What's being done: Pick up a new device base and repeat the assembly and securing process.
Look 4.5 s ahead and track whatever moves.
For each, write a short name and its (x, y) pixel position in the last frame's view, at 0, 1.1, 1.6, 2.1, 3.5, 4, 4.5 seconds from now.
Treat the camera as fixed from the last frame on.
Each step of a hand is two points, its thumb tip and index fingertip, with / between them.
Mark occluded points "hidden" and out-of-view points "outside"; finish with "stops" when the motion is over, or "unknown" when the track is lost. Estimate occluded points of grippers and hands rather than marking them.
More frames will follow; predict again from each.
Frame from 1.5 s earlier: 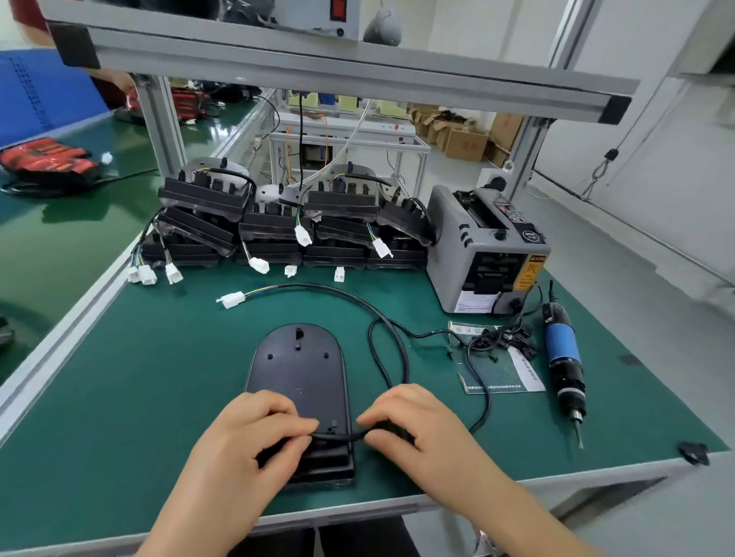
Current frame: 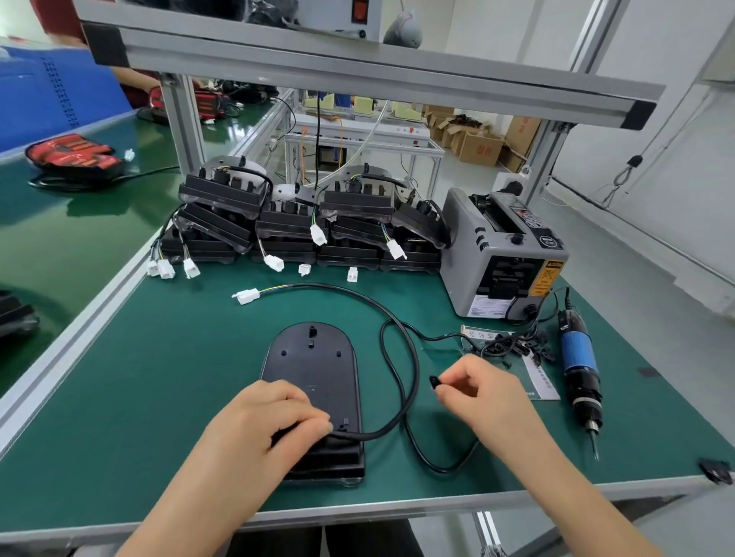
small black cable clamp: (435, 382) (356, 401) (341, 434) (319, 429) (326, 425) stops
left hand: (332, 423)/(337, 433) (342, 407)/(340, 413) (308, 438)/(317, 425) (308, 435)/(310, 430) (324, 412)/(320, 421) (318, 413)/(318, 419) (335, 436)/(340, 409)
right hand: (436, 391)/(441, 391) (356, 411)/(363, 408) (342, 445)/(345, 447) (319, 444)/(319, 439) (320, 432)/(329, 434) (326, 432)/(327, 436) (330, 431)/(331, 430)

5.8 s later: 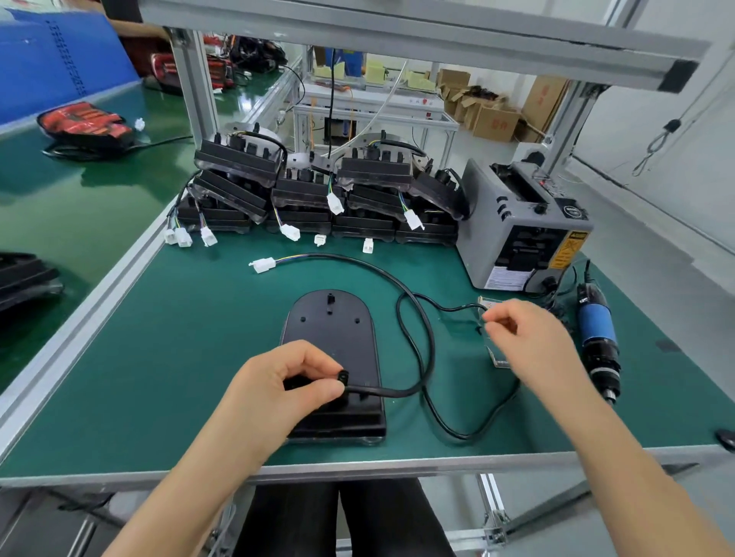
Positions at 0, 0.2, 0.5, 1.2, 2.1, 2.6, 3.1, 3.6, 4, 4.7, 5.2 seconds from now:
black device base with attached cable: (334, 362) (335, 361) (334, 362) (328, 357) (327, 356) (327, 357) (327, 357) (325, 361) (326, 363) (322, 360) (320, 359)
small black cable clamp: (343, 377) (343, 376) (343, 376) (341, 375) (342, 376) (341, 377) (340, 378) (336, 383) (338, 387) stops
left hand: (342, 384)/(343, 369) (343, 385)/(344, 369) (342, 382)/(344, 369) (343, 380)/(344, 371) (342, 382)/(336, 379) (344, 382)/(336, 379) (342, 383)/(341, 373) (325, 393)/(336, 390) (324, 395)/(334, 393) (322, 403)/(333, 402) (332, 399)/(335, 395)
right hand: (489, 323)/(479, 320) (490, 316)/(490, 321) (478, 316)/(481, 325) (344, 391)/(338, 381) (339, 383)/(345, 378) (339, 384)/(348, 387) (336, 378)/(337, 379) (340, 383)/(338, 386) (342, 387)/(343, 383) stops

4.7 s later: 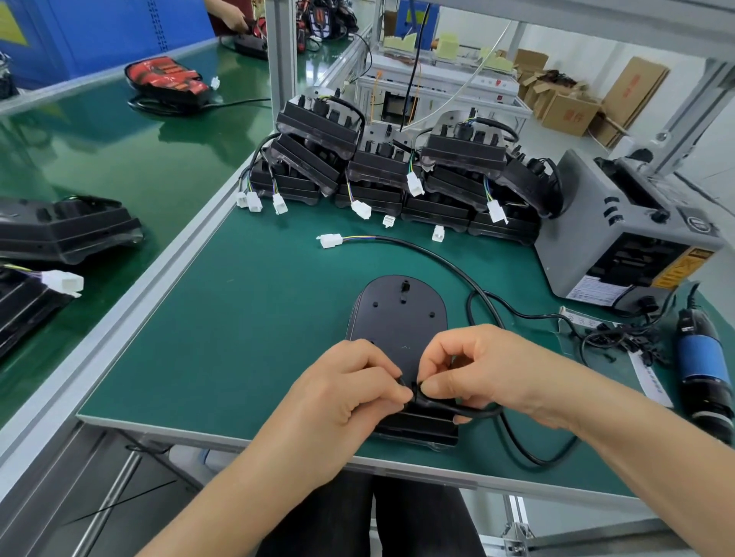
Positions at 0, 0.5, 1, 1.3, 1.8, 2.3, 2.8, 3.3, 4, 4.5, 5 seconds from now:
blue and black electric screwdriver: (704, 377) (704, 377) (704, 377) (704, 377) (704, 377) (704, 377) (701, 379) outside (561, 227) (541, 223) (529, 210)
right hand: (419, 393)/(421, 389) (417, 390)/(421, 386) (409, 381)/(418, 382) (408, 366)/(413, 375) (412, 383)/(419, 382) (622, 284)/(629, 301) (655, 367)/(686, 368) outside/(711, 293) (549, 172)/(543, 194) (517, 172)/(519, 189) (493, 166)/(497, 177)

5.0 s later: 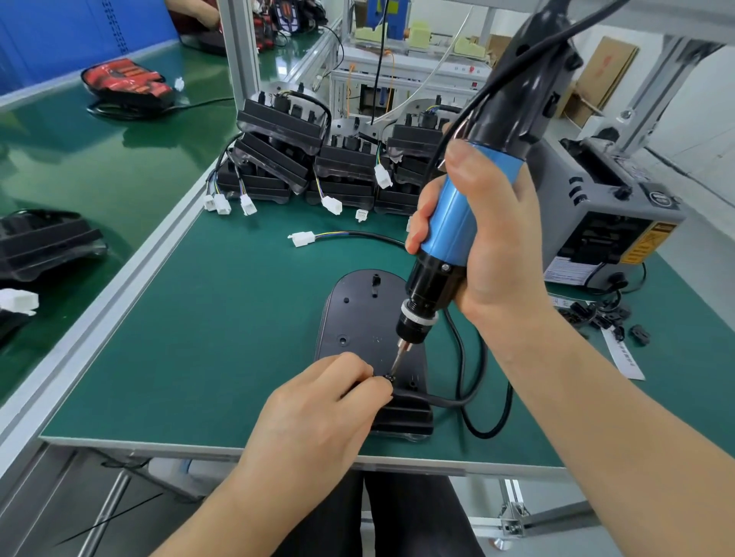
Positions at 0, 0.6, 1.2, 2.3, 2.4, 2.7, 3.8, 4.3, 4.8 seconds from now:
blue and black electric screwdriver: (473, 195) (467, 192) (514, 209) (482, 200) (477, 203) (475, 201) outside (685, 351) (680, 351)
left hand: (360, 398)/(373, 397) (361, 399)/(374, 399) (352, 409)/(370, 400) (359, 408)/(370, 401) (358, 409)/(370, 401) (363, 397)/(369, 400) (397, 377)/(392, 385) (388, 393)/(389, 396) (384, 391)/(392, 387)
right hand: (439, 153)/(446, 164) (409, 164)/(422, 165) (453, 194)/(444, 192) (430, 170)/(421, 163) (423, 174)/(415, 163) (411, 179)/(402, 161) (672, 353)/(712, 365) (641, 316)/(665, 322) (642, 314)/(680, 313)

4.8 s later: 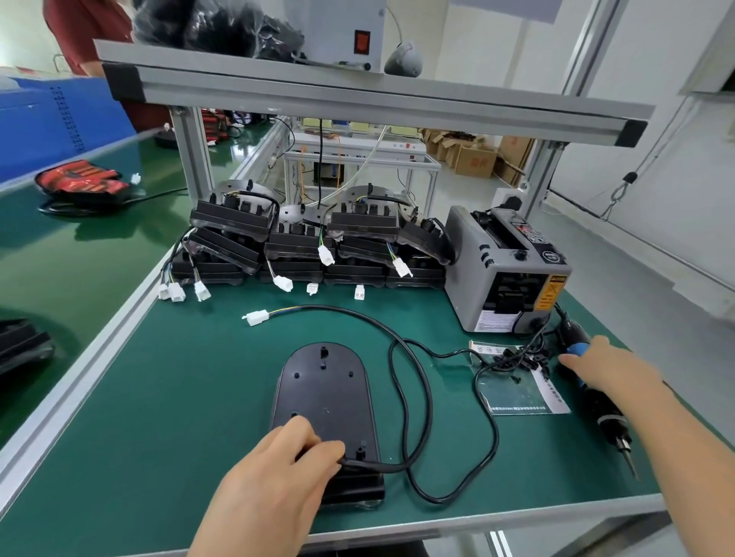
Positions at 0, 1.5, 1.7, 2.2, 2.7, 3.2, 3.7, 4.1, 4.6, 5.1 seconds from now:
small piece of tape: hidden hidden hidden (520, 288) (407, 337) (295, 413) stops
left hand: (330, 463)/(341, 457) (339, 445)/(345, 445) (337, 444)/(345, 444) (335, 443)/(344, 446) (342, 475)/(347, 464) (271, 418)/(279, 386) (279, 430)/(279, 383) (280, 431)/(279, 382) (266, 445)/(291, 423) (255, 445)/(297, 422)
right hand: (561, 353)/(592, 348) (516, 290)/(514, 296) (512, 292)/(515, 296) (516, 292)/(526, 292) (407, 336)/(411, 339) (293, 405)/(305, 406) (294, 408)/(307, 416) (297, 406)/(309, 416) (319, 385)/(304, 383) (347, 419)/(331, 410)

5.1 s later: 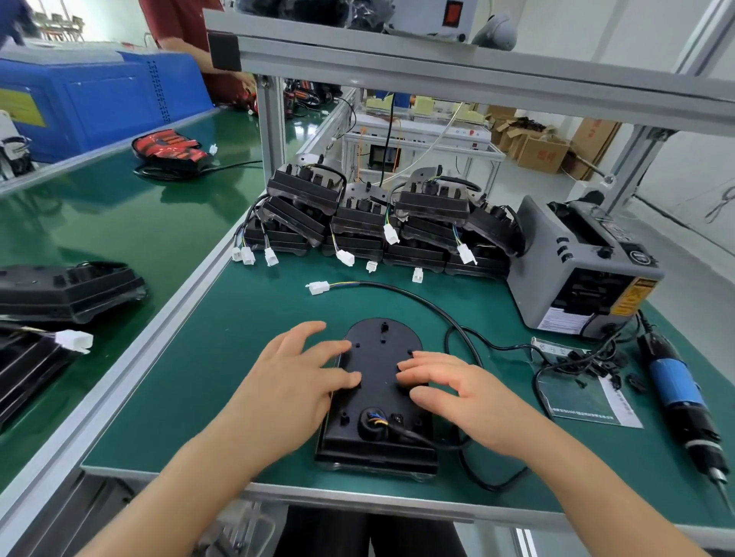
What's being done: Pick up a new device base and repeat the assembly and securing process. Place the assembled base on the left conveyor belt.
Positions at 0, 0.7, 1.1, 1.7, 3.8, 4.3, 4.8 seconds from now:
black device base with attached cable: (379, 396) (378, 395) (378, 395) (390, 394) hidden (132, 247) (132, 247)
left hand: (316, 403)/(356, 389) (345, 293)/(339, 282) (326, 355)/(324, 359) (350, 397)/(353, 376) unknown
right hand: (406, 393)/(392, 382) (399, 441)/(386, 409) (408, 444)/(411, 417) (426, 397)/(419, 346) unknown

